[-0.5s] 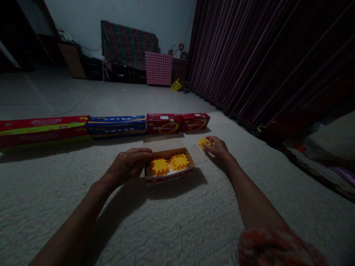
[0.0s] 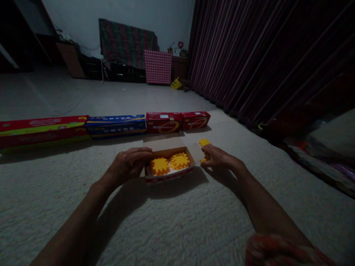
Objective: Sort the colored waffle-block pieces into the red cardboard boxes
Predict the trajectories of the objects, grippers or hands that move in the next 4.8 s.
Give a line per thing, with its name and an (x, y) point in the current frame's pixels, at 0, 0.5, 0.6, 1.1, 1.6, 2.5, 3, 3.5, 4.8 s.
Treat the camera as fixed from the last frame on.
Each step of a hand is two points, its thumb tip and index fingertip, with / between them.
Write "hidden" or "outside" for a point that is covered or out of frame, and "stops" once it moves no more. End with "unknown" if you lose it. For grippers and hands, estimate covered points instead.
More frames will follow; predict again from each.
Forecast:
yellow waffle frame piece: (207, 145) (208, 148) (209, 139) (158, 161) stops
yellow square waffle piece: (204, 143) (204, 143) (204, 143) (204, 143) (204, 143) hidden hidden (206, 149) (179, 157)
left hand: (144, 158)/(154, 157) (143, 157)/(152, 156) (142, 158)/(152, 154) (142, 156)/(150, 147) (142, 156)/(151, 148) (142, 157)/(151, 152) stops

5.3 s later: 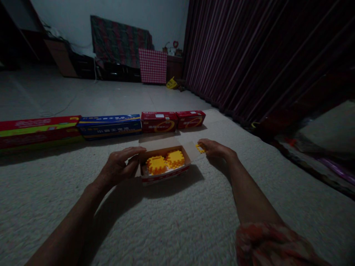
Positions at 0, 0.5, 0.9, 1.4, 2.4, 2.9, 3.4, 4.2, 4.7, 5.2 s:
red and white cardboard box: (165, 165) (165, 165) (165, 165) (165, 165) (165, 165) (166, 166) (164, 164) (148, 181) (129, 206) (126, 215)
yellow waffle ring piece: (189, 144) (181, 142) (175, 141) (157, 161) (157, 161) (157, 161) hidden hidden hidden hidden
left hand: (137, 157)/(146, 151) (137, 157)/(146, 152) (137, 157)/(146, 151) (138, 157)/(146, 151) (119, 167)/(119, 158) (131, 166)/(133, 154) (140, 160)/(135, 145) (115, 183)/(121, 168) (83, 216)/(88, 187) (79, 237)/(87, 204)

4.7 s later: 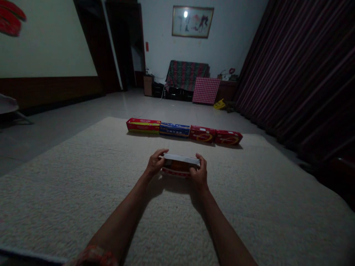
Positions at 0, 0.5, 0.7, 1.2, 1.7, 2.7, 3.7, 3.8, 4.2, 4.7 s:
left hand: (165, 158)/(167, 149) (165, 163)/(168, 154) (165, 162)/(168, 155) (165, 161)/(168, 157) (166, 162)/(168, 161) (164, 161)/(166, 160) (161, 161)/(163, 161) (162, 161)/(163, 161) (164, 164)/(165, 161) (165, 165)/(168, 159)
right hand: (191, 168)/(196, 154) (194, 166)/(194, 161) (194, 167)/(193, 161) (193, 167)/(192, 163) (191, 169)/(190, 166) (193, 170)/(195, 163) (193, 171)/(192, 168) (193, 171)/(192, 168) (193, 170)/(192, 167) (186, 167)/(184, 163)

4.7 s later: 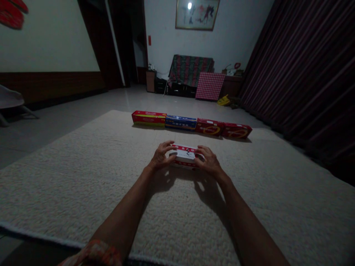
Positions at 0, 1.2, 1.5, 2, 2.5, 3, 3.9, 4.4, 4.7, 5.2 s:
red and white cardboard box: (185, 156) (187, 156) (187, 154) (188, 156) (188, 156) (187, 156) (187, 156) (184, 151) (179, 142) (177, 142)
pile of yellow waffle pieces: hidden hidden (187, 152) (187, 152) (187, 152) (187, 152) (187, 152) (184, 149) (178, 142) (175, 142)
left hand: (174, 155)/(177, 149) (174, 155)/(177, 141) (173, 147)/(173, 138) (177, 150)/(180, 145) (180, 153)/(181, 144) (167, 145)/(173, 141) (172, 145)/(176, 143) (167, 142)/(172, 140) (163, 135)/(167, 132) (161, 139)/(165, 133)
right hand: (195, 158)/(193, 153) (193, 148)/(189, 149) (196, 139)/(196, 137) (204, 136)/(202, 131) (199, 152)/(194, 146) (208, 154)/(205, 153) (204, 153)/(200, 148) (201, 147)/(197, 142) (193, 142)/(191, 135) (191, 146)/(189, 137)

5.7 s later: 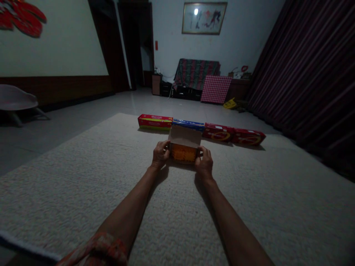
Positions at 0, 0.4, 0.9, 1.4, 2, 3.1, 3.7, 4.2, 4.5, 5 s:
red and white cardboard box: (184, 149) (183, 145) (182, 144) (182, 141) (185, 140) (220, 174) (221, 176) (222, 175) (221, 175) (218, 172)
pile of yellow waffle pieces: (184, 153) (183, 152) (181, 161) (172, 169) stops
left hand: (165, 151)/(170, 142) (164, 151)/(168, 142) (163, 149)/(167, 142) (163, 148)/(165, 140) (166, 144)/(169, 135) (188, 165)/(191, 157) (197, 161)/(198, 153) (205, 172)/(211, 168) (203, 171)/(208, 167) (197, 163)/(204, 159)
right hand: (200, 159)/(197, 147) (198, 157)/(196, 148) (197, 154)/(195, 148) (197, 153)/(194, 147) (202, 148)/(200, 141) (247, 171)/(247, 168) (245, 170)/(245, 162) (241, 172)/(237, 164) (238, 173)/(235, 161) (234, 172)/(232, 156)

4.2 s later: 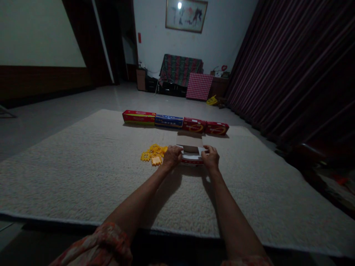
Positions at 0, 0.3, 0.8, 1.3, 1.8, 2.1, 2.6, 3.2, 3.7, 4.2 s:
red and white cardboard box: (191, 155) (191, 155) (189, 154) (187, 153) (187, 153) (186, 154) (185, 153) (184, 151) (183, 151) (178, 150)
left hand: (179, 154)/(183, 151) (177, 154)/(182, 151) (174, 148)/(179, 145) (173, 142)/(177, 137) (170, 143)/(176, 141) (170, 145)/(176, 142) (172, 151)/(179, 147) (171, 150)/(176, 149) (172, 151)/(175, 151) (170, 144)/(172, 144)
right hand: (204, 152)/(202, 146) (202, 153)/(202, 145) (200, 152)/(200, 141) (200, 153)/(200, 143) (201, 153)/(199, 145) (197, 153)/(197, 146) (196, 153)/(194, 150) (195, 153)/(193, 150) (187, 155)/(184, 150) (184, 156)/(183, 152)

